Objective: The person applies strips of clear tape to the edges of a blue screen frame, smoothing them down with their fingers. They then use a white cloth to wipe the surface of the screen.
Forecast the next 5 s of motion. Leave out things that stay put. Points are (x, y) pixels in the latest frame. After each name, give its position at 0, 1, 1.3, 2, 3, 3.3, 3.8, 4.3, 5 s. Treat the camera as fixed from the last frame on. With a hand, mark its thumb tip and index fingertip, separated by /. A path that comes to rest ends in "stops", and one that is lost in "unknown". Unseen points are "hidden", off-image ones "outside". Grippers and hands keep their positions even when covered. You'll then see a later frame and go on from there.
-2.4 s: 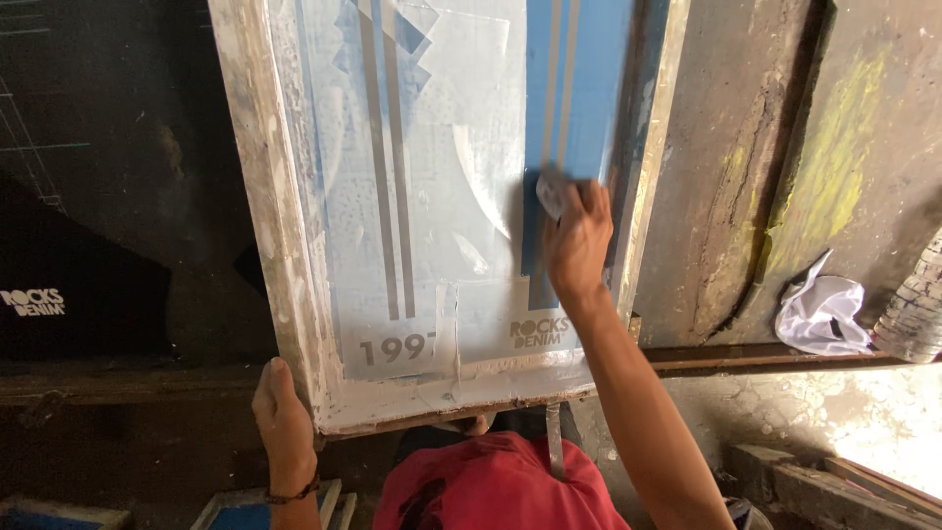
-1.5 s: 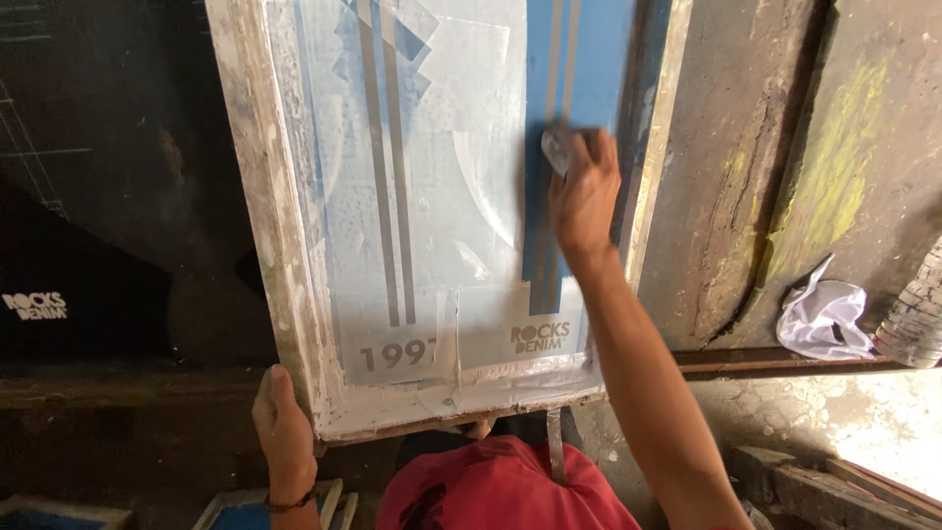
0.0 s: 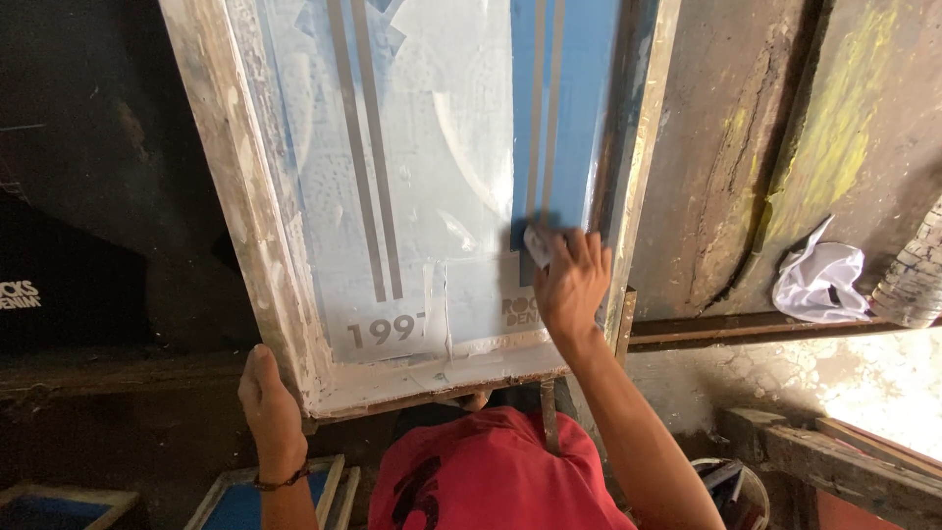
small white wiping cloth: (537, 244) (549, 262) (559, 189) (536, 220) (547, 125) (536, 205) (544, 256) (539, 256) (540, 271)
left hand: (260, 350)/(283, 339) (264, 352)/(289, 339) (266, 355)/(274, 340) (267, 357)/(293, 350) (267, 359)/(275, 350) (267, 358)/(299, 353) (272, 353)/(301, 345) (271, 353)/(289, 337) (271, 348)/(277, 336)
right hand: (548, 243)/(539, 222) (558, 275)/(554, 254) (574, 208)/(564, 175) (535, 221)/(539, 204) (563, 142)/(549, 105) (543, 205)/(538, 192) (559, 259)/(541, 232) (554, 263)/(536, 240) (550, 289)/(544, 247)

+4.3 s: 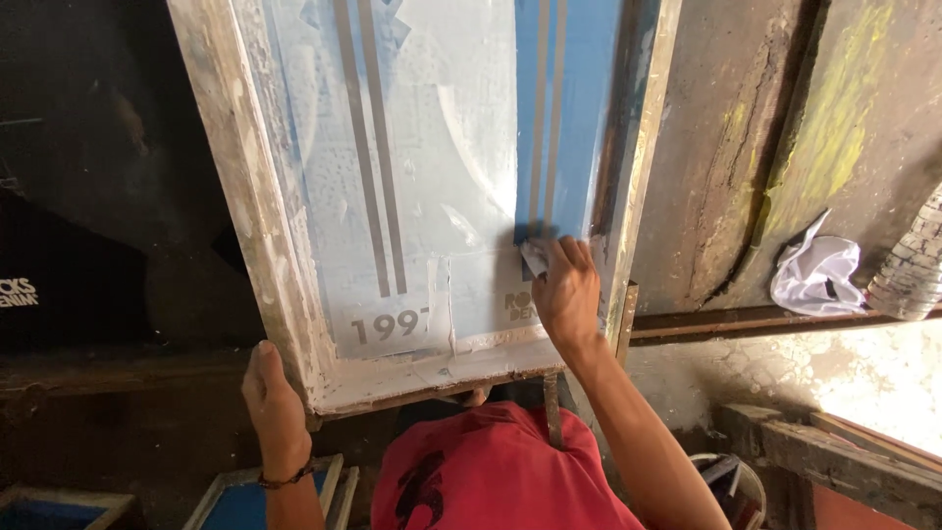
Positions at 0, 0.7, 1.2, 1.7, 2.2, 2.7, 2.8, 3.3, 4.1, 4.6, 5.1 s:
small white wiping cloth: (534, 256) (535, 271) (583, 283) (546, 264) (549, 263) (557, 252) (555, 260) (554, 245) (599, 281) (570, 295) (570, 261)
right hand: (549, 264)/(532, 240) (545, 289)/(540, 247) (587, 284)/(576, 279) (547, 263)/(541, 233) (545, 273)/(542, 234) (567, 249)/(552, 219) (547, 268)/(551, 239) (555, 257)/(553, 227) (599, 284)/(610, 288) (569, 303)/(586, 290) (557, 262)/(569, 250)

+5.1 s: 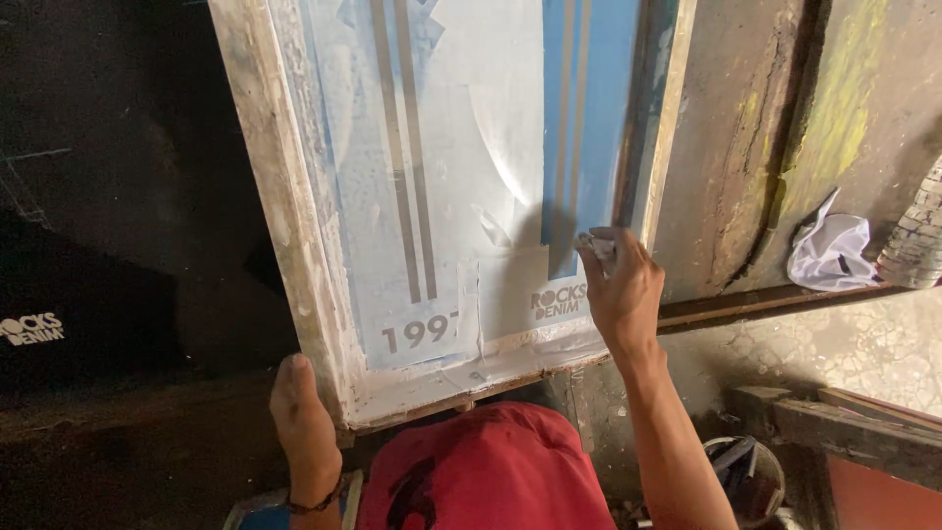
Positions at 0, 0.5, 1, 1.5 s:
small white wiping cloth: (596, 246) (579, 235) (563, 235) (563, 253)
left hand: (297, 363)/(322, 353) (296, 366)/(320, 364) (290, 368)/(307, 361) (293, 369)/(317, 373)
right hand: (583, 248)/(594, 235) (569, 240)/(570, 222) (555, 237)/(559, 214) (550, 255)/(557, 243)

